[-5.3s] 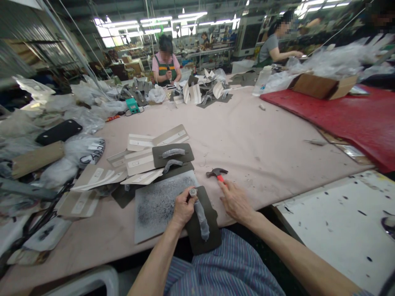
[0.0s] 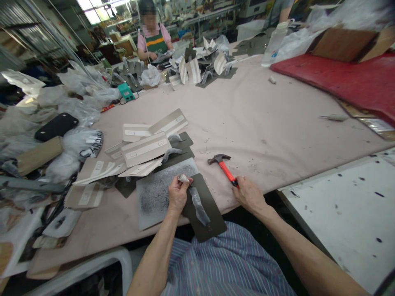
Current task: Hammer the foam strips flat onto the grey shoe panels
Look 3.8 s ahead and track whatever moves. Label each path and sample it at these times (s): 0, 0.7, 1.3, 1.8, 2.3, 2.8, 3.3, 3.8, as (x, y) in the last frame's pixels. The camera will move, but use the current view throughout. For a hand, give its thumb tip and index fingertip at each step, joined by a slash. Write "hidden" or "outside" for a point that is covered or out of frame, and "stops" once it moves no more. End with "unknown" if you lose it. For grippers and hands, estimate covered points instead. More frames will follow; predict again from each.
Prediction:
red-handled claw hammer: (229, 173) (209, 183) (215, 175) (232, 181) (232, 181) (232, 181) (228, 175) (214, 168)
small metal punch: (183, 178) (187, 181) (189, 181) (188, 182) (164, 174) (184, 177) (186, 177) (190, 178)
left hand: (189, 180)/(187, 178) (191, 184)/(193, 180) (192, 185)/(194, 182) (192, 185)/(193, 181) (174, 176)/(170, 173) (190, 178)/(187, 175) (191, 180)/(190, 178) (192, 183)/(194, 180)
right hand: (235, 187)/(236, 184) (219, 183)/(225, 188) (222, 184)/(227, 187) (209, 205)/(194, 199) (199, 197)/(200, 193) (195, 202)/(199, 191) (234, 185)/(235, 184) (219, 182)/(224, 187)

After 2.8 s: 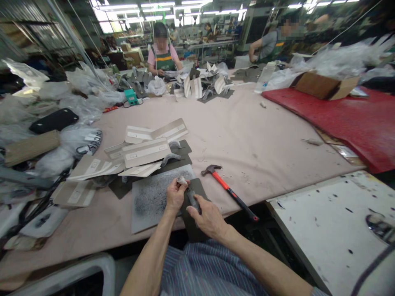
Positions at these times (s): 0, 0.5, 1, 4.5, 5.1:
red-handled claw hammer: (227, 188) (223, 182) (213, 173) (230, 191) (230, 191)
small metal punch: (182, 181) (184, 181) (187, 183) (161, 192) (182, 183)
grey panel with wrapped strip: (141, 169) (141, 169) (141, 169) (187, 177) (198, 213)
left hand: (188, 182)/(185, 179) (189, 184)/(188, 182) (189, 187)/(191, 185) (166, 193)/(166, 191) (188, 185)/(186, 183)
right hand: (192, 205)/(195, 195) (228, 193)/(229, 192) (217, 185)/(221, 191) (186, 178)/(184, 167) (193, 220)/(196, 199)

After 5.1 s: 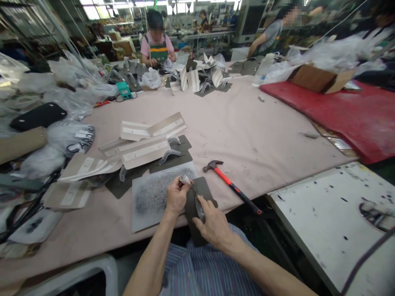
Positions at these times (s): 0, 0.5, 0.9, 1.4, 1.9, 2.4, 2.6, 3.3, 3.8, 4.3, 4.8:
red-handled claw hammer: (230, 183) (230, 183) (228, 181) (227, 184) (219, 185) (226, 181) (224, 181) (235, 184) stops
small metal punch: (184, 180) (188, 181) (189, 182) (190, 182) (193, 186) (194, 184) (194, 185) (192, 182) (170, 170) (187, 179) (185, 181)
grey panel with wrapped strip: (201, 210) (201, 214) (203, 213) (203, 213) (203, 213) (203, 213) (203, 213) (203, 213) (204, 194) (202, 210) (202, 214)
left hand: (190, 182)/(188, 181) (193, 183)/(192, 181) (194, 183)/(194, 182) (195, 186)/(196, 183) (195, 188)/(198, 186) (196, 189)/(199, 186) (196, 189)/(199, 186) (197, 186)/(195, 182) (180, 172)/(176, 170) (193, 181)/(190, 178) (191, 183)/(189, 180)
right hand: (196, 218)/(198, 196) (195, 210)/(200, 197) (222, 190)/(226, 186) (228, 192)/(227, 192) (230, 190)/(237, 196) (234, 193)/(239, 198) (232, 193)/(236, 199) (215, 200)/(207, 189) (206, 196)/(207, 193) (195, 207)/(201, 192) (208, 195)/(212, 185)

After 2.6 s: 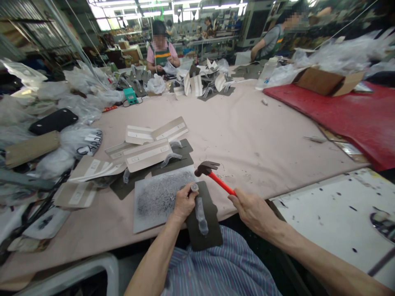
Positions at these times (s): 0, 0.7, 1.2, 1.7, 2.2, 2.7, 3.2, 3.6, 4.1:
red-handled claw hammer: (223, 185) (233, 189) (233, 189) (233, 189) (233, 189) (229, 184) (212, 191) (215, 188) (224, 179)
small metal punch: (194, 188) (192, 185) (169, 173) (187, 182) (185, 184) (187, 184) (188, 190) stops
grey panel with wrapped strip: (203, 217) (203, 217) (203, 198) (201, 213) (201, 217) stops
left hand: (195, 192)/(198, 189) (197, 189)/(195, 185) (179, 176)/(176, 173) (193, 184)/(190, 181) (191, 186)/(189, 183) (192, 187)/(193, 186) (192, 190)/(194, 188) stops
right hand: (230, 197)/(235, 203) (214, 203)/(206, 192) (205, 199)/(206, 196) (194, 210)/(201, 195) (207, 199)/(212, 188) (230, 194)/(231, 194) (222, 194)/(227, 199) (225, 195)/(229, 200) (230, 191)/(233, 195)

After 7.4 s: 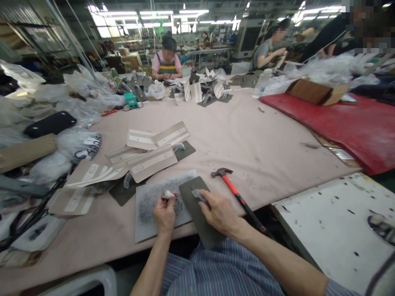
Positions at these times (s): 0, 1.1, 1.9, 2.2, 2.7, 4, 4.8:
red-handled claw hammer: (236, 193) (233, 189) (235, 157) (223, 189) (229, 188) (233, 184) (235, 192)
small metal punch: (167, 195) (192, 184) (195, 186) (195, 189) (194, 188) (192, 185) (195, 184)
left hand: (174, 194)/(171, 192) (196, 187)/(196, 185) (197, 191)/(199, 188) (197, 191)/(200, 188) (198, 191)/(198, 187) (199, 186)/(196, 185) (199, 188)/(200, 187)
right hand: (200, 203)/(197, 192) (239, 201)/(240, 196) (242, 180)/(243, 186) (230, 198)/(235, 203) (218, 207)/(209, 197) (229, 196)/(232, 190) (230, 196)/(231, 197)

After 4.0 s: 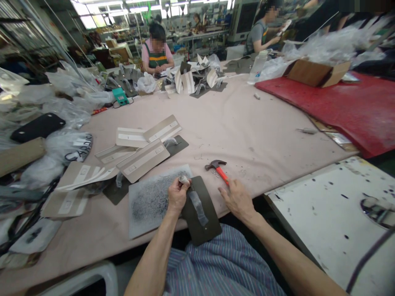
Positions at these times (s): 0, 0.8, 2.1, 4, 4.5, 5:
red-handled claw hammer: (223, 177) (226, 184) (221, 177) (192, 171) stops
small metal punch: (183, 180) (186, 180) (190, 182) (172, 185) (172, 183) hidden
left hand: (190, 181)/(188, 180) (191, 183)/(191, 182) (193, 186)/(193, 183) (178, 186)/(177, 184) stops

